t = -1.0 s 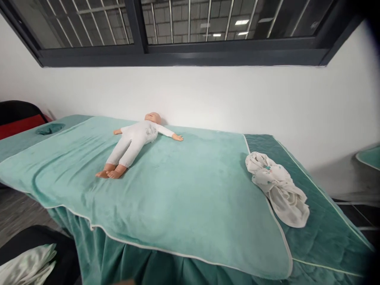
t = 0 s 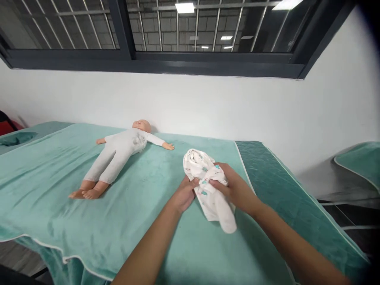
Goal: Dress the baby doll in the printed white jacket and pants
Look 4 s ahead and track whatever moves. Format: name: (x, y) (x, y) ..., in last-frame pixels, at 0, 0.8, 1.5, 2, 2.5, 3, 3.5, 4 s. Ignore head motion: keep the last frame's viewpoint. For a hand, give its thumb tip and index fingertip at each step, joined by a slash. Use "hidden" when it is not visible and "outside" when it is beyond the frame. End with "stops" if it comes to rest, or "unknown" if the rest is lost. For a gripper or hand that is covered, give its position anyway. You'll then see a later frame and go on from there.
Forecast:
printed white baby jacket: (197, 165) (204, 197) (201, 184) (205, 184) (202, 183) (188, 164) (196, 164) (195, 179)
printed white baby pants: (214, 198) (200, 171) (243, 184) (270, 192) (279, 199) stops
left hand: (199, 176)/(202, 165) (185, 166)/(197, 163) (177, 164)/(189, 162) (183, 165)/(190, 164) (183, 161)/(184, 160) (165, 147)/(168, 142) (157, 138)/(158, 139) (163, 150)/(160, 148)
right hand: (214, 180)/(213, 165) (200, 177)/(205, 160) unknown

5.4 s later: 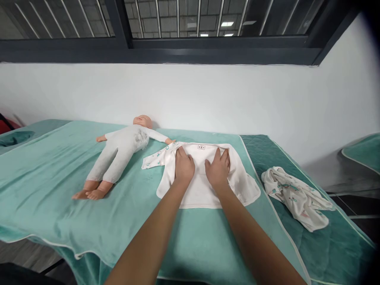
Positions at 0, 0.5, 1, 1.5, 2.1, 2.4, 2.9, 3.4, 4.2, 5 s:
printed white baby jacket: (202, 177) (202, 173) (203, 173) (203, 173) (203, 172) (203, 172) (201, 172) (196, 173) (202, 172) (208, 172)
left hand: (189, 155)/(183, 145) (190, 151)/(186, 144) (193, 151)/(186, 146) (191, 153)/(187, 150) (196, 150)/(190, 142) (197, 151)/(192, 144) (177, 151)/(180, 149) (157, 159)/(153, 153) (154, 159)/(150, 149) (187, 184)/(190, 177)
right hand: (209, 160)/(219, 149) (207, 157)/(216, 147) (209, 155)/(218, 147) (209, 156)/(206, 151) (208, 155)/(214, 147) (208, 156)/(213, 148) (203, 160)/(199, 155) (198, 161)/(195, 153) (186, 151)/(182, 150) (197, 153)/(193, 152)

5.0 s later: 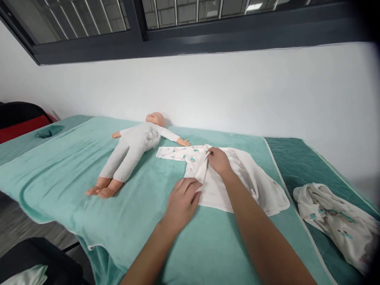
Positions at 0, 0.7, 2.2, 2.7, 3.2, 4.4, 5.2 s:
printed white baby jacket: (223, 180) (215, 180) (213, 177) stops
left hand: (198, 192)/(201, 185) (165, 185)/(169, 180) (238, 165)/(240, 166) (231, 160)/(236, 159) (235, 154)/(232, 148) (237, 158)/(235, 146) (238, 160)/(239, 156)
right hand: (211, 155)/(206, 154) (193, 159)/(191, 143) (254, 160)/(252, 165) (264, 166)/(270, 174) (274, 162)/(277, 167) (248, 171)/(257, 176) (257, 156)/(259, 157)

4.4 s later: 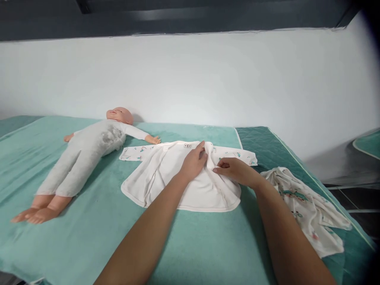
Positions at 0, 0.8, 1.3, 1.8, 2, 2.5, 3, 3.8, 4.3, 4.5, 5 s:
baby doll with white cloth body: (95, 140) (95, 140) (95, 140) (95, 140) (95, 140) (95, 140) (95, 140) (95, 140) (100, 142) (136, 141) (193, 158)
printed white baby jacket: (185, 177) (186, 177) (186, 176) (186, 176) (185, 176) (192, 177) (187, 176) (165, 182) stops
left hand: (206, 154)/(205, 142) (207, 156)/(208, 152) (210, 157)/(210, 145) (212, 159)/(217, 153) (209, 158)/(217, 151) (185, 154)/(188, 149) (157, 152)/(164, 145) (65, 152)/(71, 154) (78, 146)/(95, 148) (103, 148)/(119, 143) (174, 166)/(177, 161)
right hand: (215, 167)/(224, 171) (224, 151)/(226, 151) (222, 151)/(222, 152) (221, 151)/(220, 145) (215, 153)/(215, 142) (216, 159)/(212, 143) (176, 189)/(179, 169) (121, 128)/(133, 120) unknown

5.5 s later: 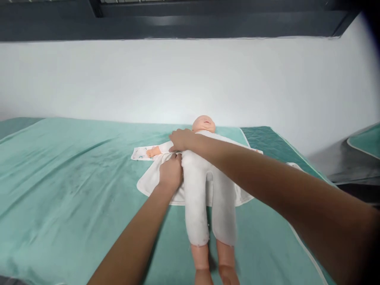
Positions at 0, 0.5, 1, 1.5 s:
printed white baby jacket: (180, 182) (185, 178) stops
left hand: (179, 163)/(183, 159) (162, 151)/(163, 153) (155, 151)/(155, 152) (162, 153)/(164, 155)
right hand: (172, 150)/(173, 143) (172, 146)/(178, 140) (176, 151)/(183, 146) (178, 152)/(185, 148)

